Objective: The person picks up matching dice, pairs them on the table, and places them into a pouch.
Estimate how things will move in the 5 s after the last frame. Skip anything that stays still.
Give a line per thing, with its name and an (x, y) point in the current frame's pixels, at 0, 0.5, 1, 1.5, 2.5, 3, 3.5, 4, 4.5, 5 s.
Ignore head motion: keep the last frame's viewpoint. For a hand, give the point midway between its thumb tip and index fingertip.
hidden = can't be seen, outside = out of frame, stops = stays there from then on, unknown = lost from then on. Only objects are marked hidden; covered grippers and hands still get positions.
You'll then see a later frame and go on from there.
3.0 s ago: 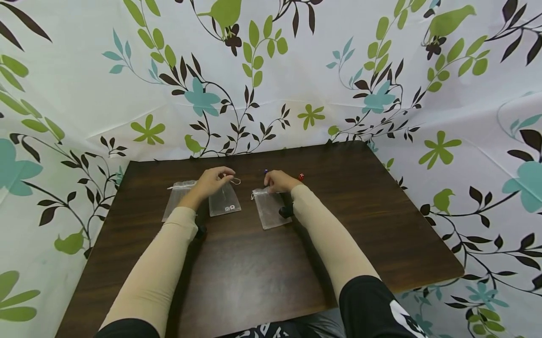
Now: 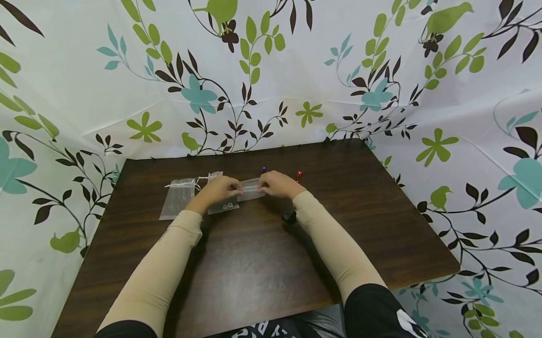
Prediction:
right hand: (255, 193) (256, 193) (261, 182) (278, 170) (295, 175) (296, 176) (296, 176) (297, 177) (297, 179) (297, 182)

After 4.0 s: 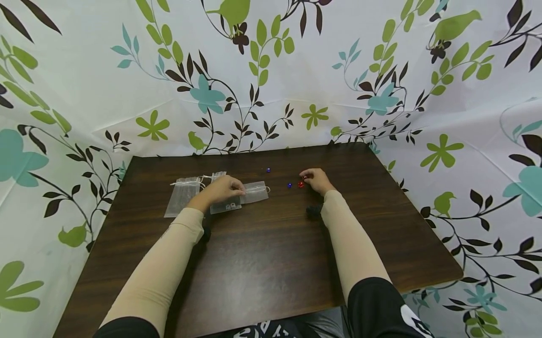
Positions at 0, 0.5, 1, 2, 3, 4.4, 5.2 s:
red die: (301, 184) (301, 184) (301, 184) (301, 184) (299, 187) (296, 181) (282, 170)
right hand: (301, 179) (301, 181) (301, 184) (298, 187) (296, 186) (293, 182) (276, 171)

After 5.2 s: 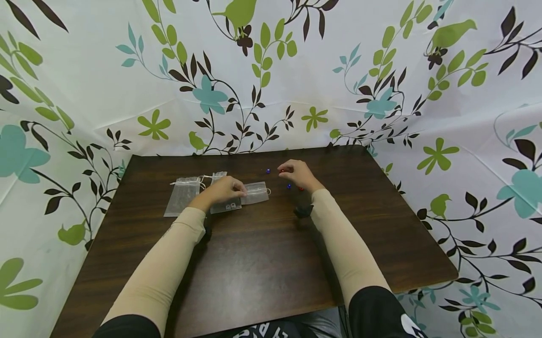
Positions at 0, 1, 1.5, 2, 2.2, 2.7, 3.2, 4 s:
red die: (282, 171) (261, 169) (256, 183) (260, 197) stops
right hand: (276, 172) (254, 171) (249, 176) (252, 174) (253, 175) (261, 174) (269, 174) (281, 176)

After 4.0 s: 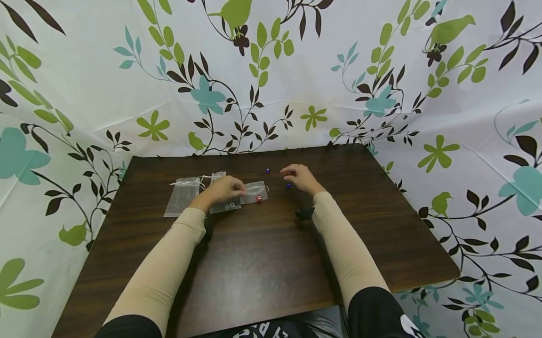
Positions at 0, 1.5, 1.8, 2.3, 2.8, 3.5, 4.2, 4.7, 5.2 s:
red die: hidden (302, 185) (302, 185) (301, 184) (300, 181) (276, 171) (261, 171) (253, 186) (249, 199)
right hand: (280, 176) (296, 186) (296, 187) (296, 187) (293, 183) (270, 172) (254, 172) (244, 180) (251, 190)

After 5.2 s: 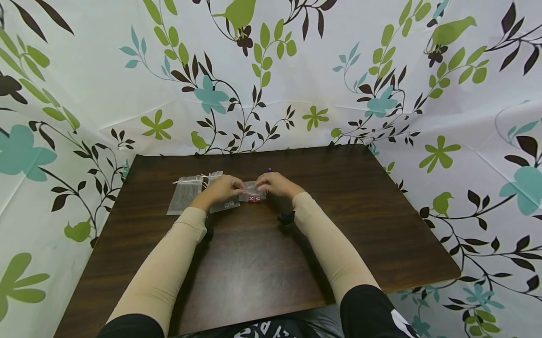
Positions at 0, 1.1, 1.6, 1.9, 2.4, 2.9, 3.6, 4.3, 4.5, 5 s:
sheer white drawstring pouch: (252, 192) (252, 185) (255, 189) (254, 192) (253, 194) (252, 192) (251, 191) (242, 182) stops
red die: (252, 198) (250, 192) (254, 201) (252, 205) (252, 210) (252, 210) (252, 209) (251, 206) (251, 206) hidden
left hand: (242, 194) (238, 178) (239, 174) (239, 174) (235, 174) (230, 177) (228, 179) (217, 170) (207, 169) (174, 175)
right hand: (253, 189) (258, 180) (261, 175) (260, 176) (262, 176) (264, 176) (269, 174) (255, 167) (245, 168) (209, 172)

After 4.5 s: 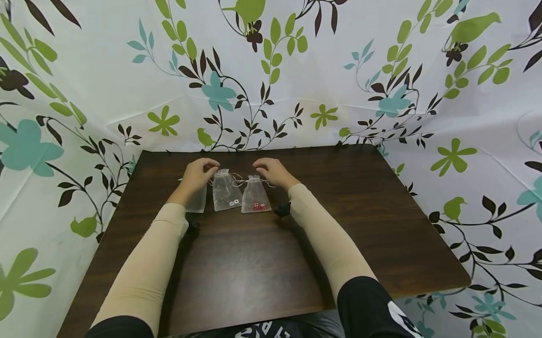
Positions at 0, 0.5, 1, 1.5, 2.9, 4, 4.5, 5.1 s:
sheer white drawstring pouch: (196, 199) (189, 191) (184, 187) (185, 185) (180, 164) (194, 179) stops
left hand: (213, 167) (180, 172) (181, 173) (183, 178) (171, 171) (180, 190) stops
right hand: (251, 167) (215, 170) (192, 180) (197, 177) (186, 171) (196, 190) (195, 180) (229, 166)

